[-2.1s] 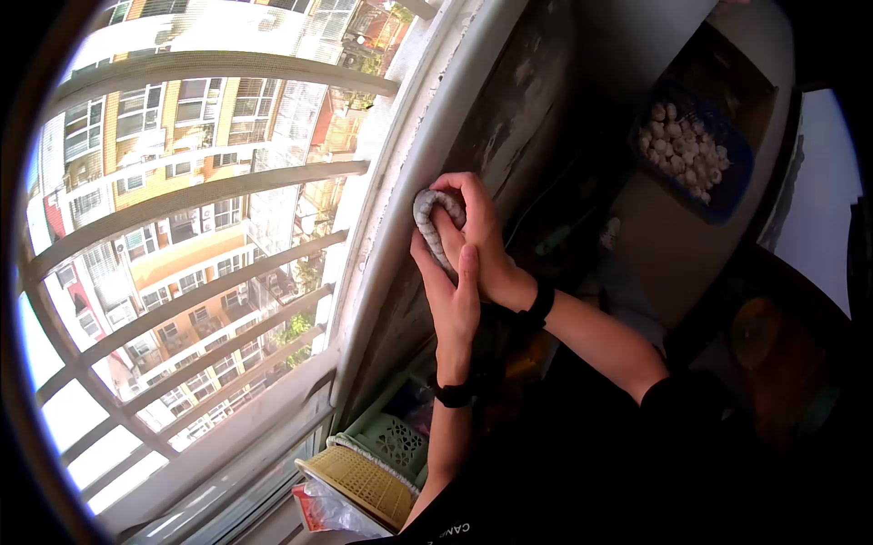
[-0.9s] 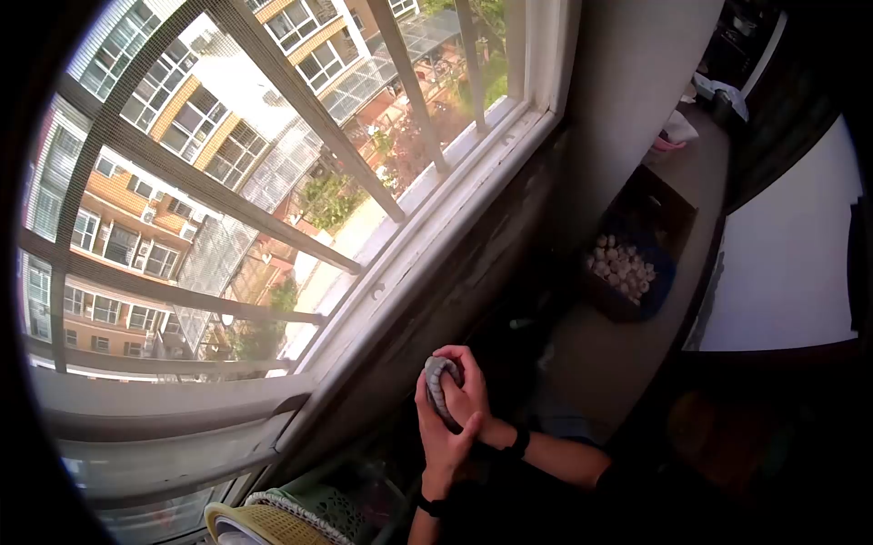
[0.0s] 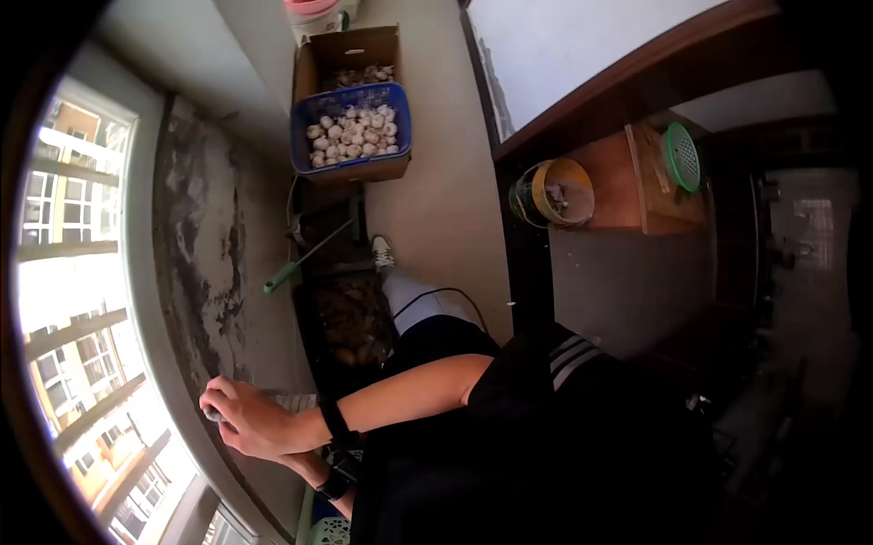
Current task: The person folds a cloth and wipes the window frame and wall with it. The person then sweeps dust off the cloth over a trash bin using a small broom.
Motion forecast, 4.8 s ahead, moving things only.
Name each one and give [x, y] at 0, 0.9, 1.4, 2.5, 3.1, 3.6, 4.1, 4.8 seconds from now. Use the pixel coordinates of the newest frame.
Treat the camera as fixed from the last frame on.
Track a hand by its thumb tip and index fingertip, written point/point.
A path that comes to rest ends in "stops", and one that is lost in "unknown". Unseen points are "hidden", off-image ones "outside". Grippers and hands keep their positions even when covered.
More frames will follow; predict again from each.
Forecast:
gray striped cloth: [218, 413] [284, 341] [292, 347] [662, 152] [762, 377] [696, 242] [652, 179] [589, 238]
left hand: [232, 400]/[216, 390] [254, 327]/[247, 315] [261, 337]/[253, 327] [640, 321]/[647, 277] [608, 241]/[602, 228] [612, 199]/[606, 188] [581, 224]/[571, 200] [576, 255]/[561, 236]
right hand: [224, 426]/[213, 408] [442, 224]/[434, 224] [612, 123]/[609, 111] [644, 174]/[635, 169] [782, 366]/[772, 368] [709, 253]/[705, 252] [655, 179]/[649, 171] [626, 270]/[612, 262]

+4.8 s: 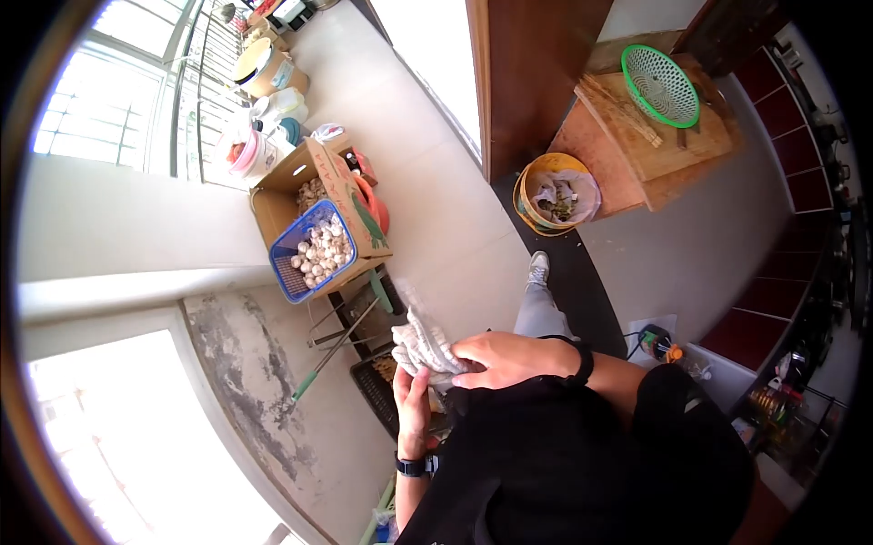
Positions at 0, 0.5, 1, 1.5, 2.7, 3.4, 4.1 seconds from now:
gray striped cloth: [427, 349] [579, 160] [609, 142] [583, 149] [553, 214] [535, 233] [530, 236]
small straw hand broom: [625, 113] [625, 113] [625, 113] [625, 113] [624, 137] [595, 180] [597, 189]
left hand: [420, 368]/[419, 344] [588, 178]/[570, 154] [611, 146]/[605, 139] [585, 156]/[579, 150] [558, 224]/[547, 213] [538, 244]/[528, 232] [532, 245]/[519, 235]
right hand: [457, 384]/[460, 367] [603, 174]/[593, 165] [634, 153]/[633, 152] [654, 140]/[662, 126] [654, 184]/[661, 176] [634, 210]/[637, 201] [639, 209]/[644, 201]

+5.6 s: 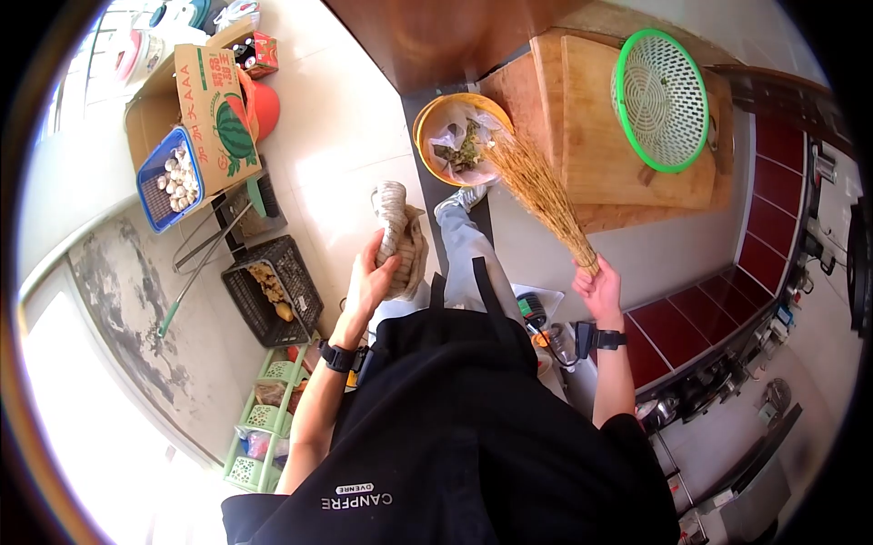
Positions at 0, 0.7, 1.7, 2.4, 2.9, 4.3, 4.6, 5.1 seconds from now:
gray striped cloth: [400, 240] [433, 229] [413, 233] [380, 243] [417, 226] [458, 207] [448, 213] [493, 201]
small straw hand broom: [540, 195] [560, 209] [520, 220] [538, 202] [550, 196] [535, 222] [538, 222] [596, 199]
left hand: [398, 256]/[391, 229] [429, 247]/[423, 217] [402, 227]/[389, 193] [349, 312]/[338, 208] [394, 310]/[376, 203] [426, 273]/[434, 205] [425, 276]/[430, 210] [475, 242]/[463, 191]
right hand: [600, 252]/[575, 261] [620, 254]/[596, 263] [614, 301]/[625, 272] [630, 314]/[640, 274] [641, 301]/[648, 264] [636, 294]/[626, 256] [635, 295]/[627, 258] [652, 274]/[644, 247]

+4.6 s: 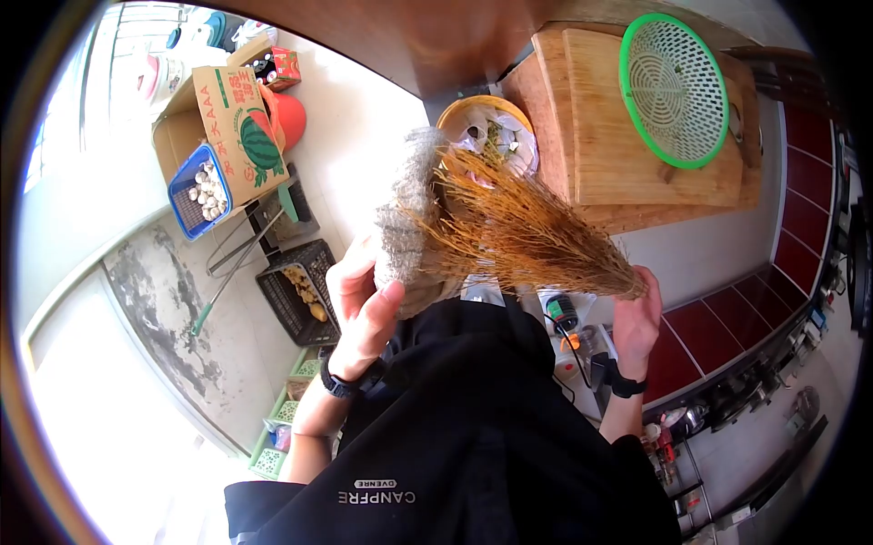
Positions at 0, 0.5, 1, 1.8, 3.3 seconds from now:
gray striped cloth: [413, 229] [470, 212] [468, 228] [454, 280] [193, 352]
small straw hand broom: [535, 229] [599, 202] [611, 149] [621, 138] hidden
left hand: [388, 290]/[401, 226] [446, 255]/[441, 204] [450, 259]/[442, 219] [434, 308]/[426, 269] [190, 359]/[178, 352]
right hand: [640, 305]/[635, 263] [663, 281]/[656, 251] [625, 217]/[625, 204] [597, 217]/[630, 209] [206, 334]/[190, 330]

